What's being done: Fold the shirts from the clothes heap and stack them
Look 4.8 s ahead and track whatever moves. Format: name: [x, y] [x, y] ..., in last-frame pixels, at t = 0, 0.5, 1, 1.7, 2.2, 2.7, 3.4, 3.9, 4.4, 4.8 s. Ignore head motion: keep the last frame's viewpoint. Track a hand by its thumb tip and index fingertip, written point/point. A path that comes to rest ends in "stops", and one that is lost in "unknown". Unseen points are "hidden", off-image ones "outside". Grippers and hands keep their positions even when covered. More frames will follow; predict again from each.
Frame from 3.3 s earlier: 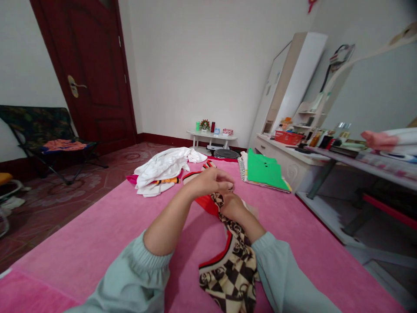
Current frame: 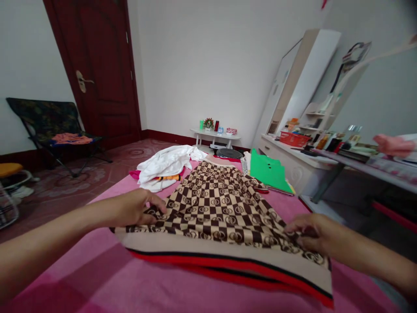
brown checkered shirt with red panel: [218, 213] [221, 228] [232, 228] [212, 226] [235, 221] [233, 235] [229, 231] [241, 235] [216, 223] [217, 226]
left hand: [157, 220]/[165, 213] [212, 199]/[212, 189] [233, 229]/[237, 211] [197, 185]/[192, 177] [255, 247]/[258, 236] [251, 222]/[254, 226] [223, 185]/[221, 185] [234, 231]/[240, 228] [177, 160]/[173, 151] [212, 195]/[212, 186]
right hand: [298, 244]/[285, 236] [258, 191]/[261, 183] [286, 198]/[283, 196] [230, 188]/[230, 185] [262, 178]/[246, 179] [241, 187]/[245, 190] [261, 179]/[262, 179] [263, 185]/[262, 187] [247, 180]/[246, 176] [259, 192]/[260, 187]

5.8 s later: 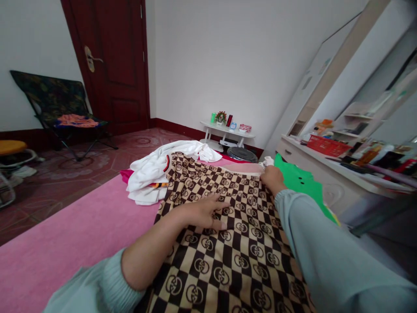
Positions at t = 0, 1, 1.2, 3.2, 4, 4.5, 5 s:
brown checkered shirt with red panel: [228, 237] [223, 235] [229, 243] [244, 302] [232, 235] [239, 235] [229, 232]
left hand: [226, 231]/[229, 204] [223, 214]/[217, 193] [222, 213]/[217, 193] [166, 284]/[171, 265] outside/[304, 281] [258, 230]/[252, 213] [259, 240]/[256, 214]
right hand: [264, 176]/[264, 174] [223, 174]/[223, 166] [244, 192]/[242, 181] outside [285, 199]/[285, 196] [277, 175]/[280, 177] [246, 184]/[242, 181]

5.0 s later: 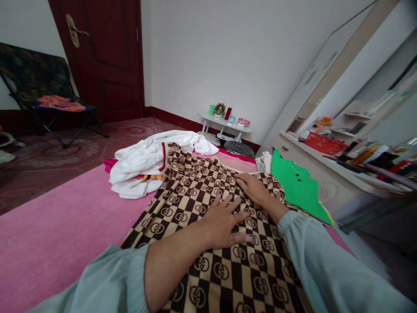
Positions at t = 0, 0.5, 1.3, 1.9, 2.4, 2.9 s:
brown checkered shirt with red panel: [222, 228] [222, 232] [224, 239] [217, 240] [219, 236] [219, 232]
left hand: [254, 239]/[251, 210] [237, 198]/[233, 186] [220, 168]/[216, 165] [217, 206]/[215, 187] unknown
right hand: [242, 178]/[239, 175] [241, 195]/[243, 184] [261, 197]/[255, 201] [242, 207]/[240, 194] [241, 185]/[239, 175] [240, 176]/[244, 171]

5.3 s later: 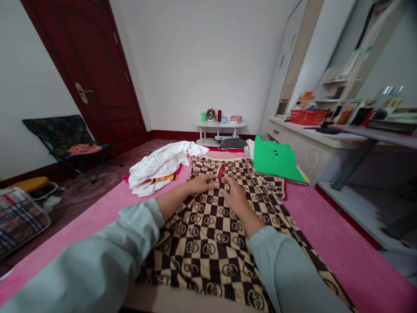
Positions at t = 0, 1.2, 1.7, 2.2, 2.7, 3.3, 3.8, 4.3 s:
brown checkered shirt with red panel: [222, 228] [228, 227] [228, 221] [227, 211] [226, 206] [229, 207] [223, 208] [222, 208]
right hand: [223, 189]/[223, 177] [224, 178]/[219, 171] [229, 180]/[224, 176] [226, 164]/[230, 160] [225, 157]/[227, 157] [232, 167]/[234, 164] [200, 160]/[198, 151] [197, 155]/[199, 151]

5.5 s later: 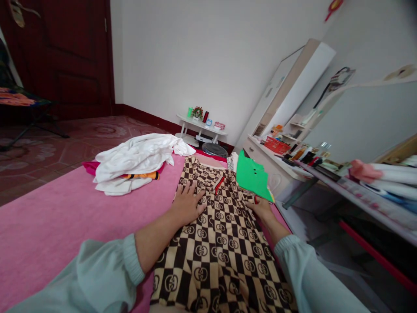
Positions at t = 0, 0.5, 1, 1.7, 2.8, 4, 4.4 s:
brown checkered shirt with red panel: [218, 237] [219, 232] [208, 243] [211, 248] [199, 226] [205, 214] [203, 214]
left hand: [206, 204]/[205, 191] [206, 204]/[205, 191] [199, 191]/[198, 178] [195, 197]/[203, 184] [200, 172]/[200, 178] [197, 181]/[198, 179] [203, 186]/[202, 180]

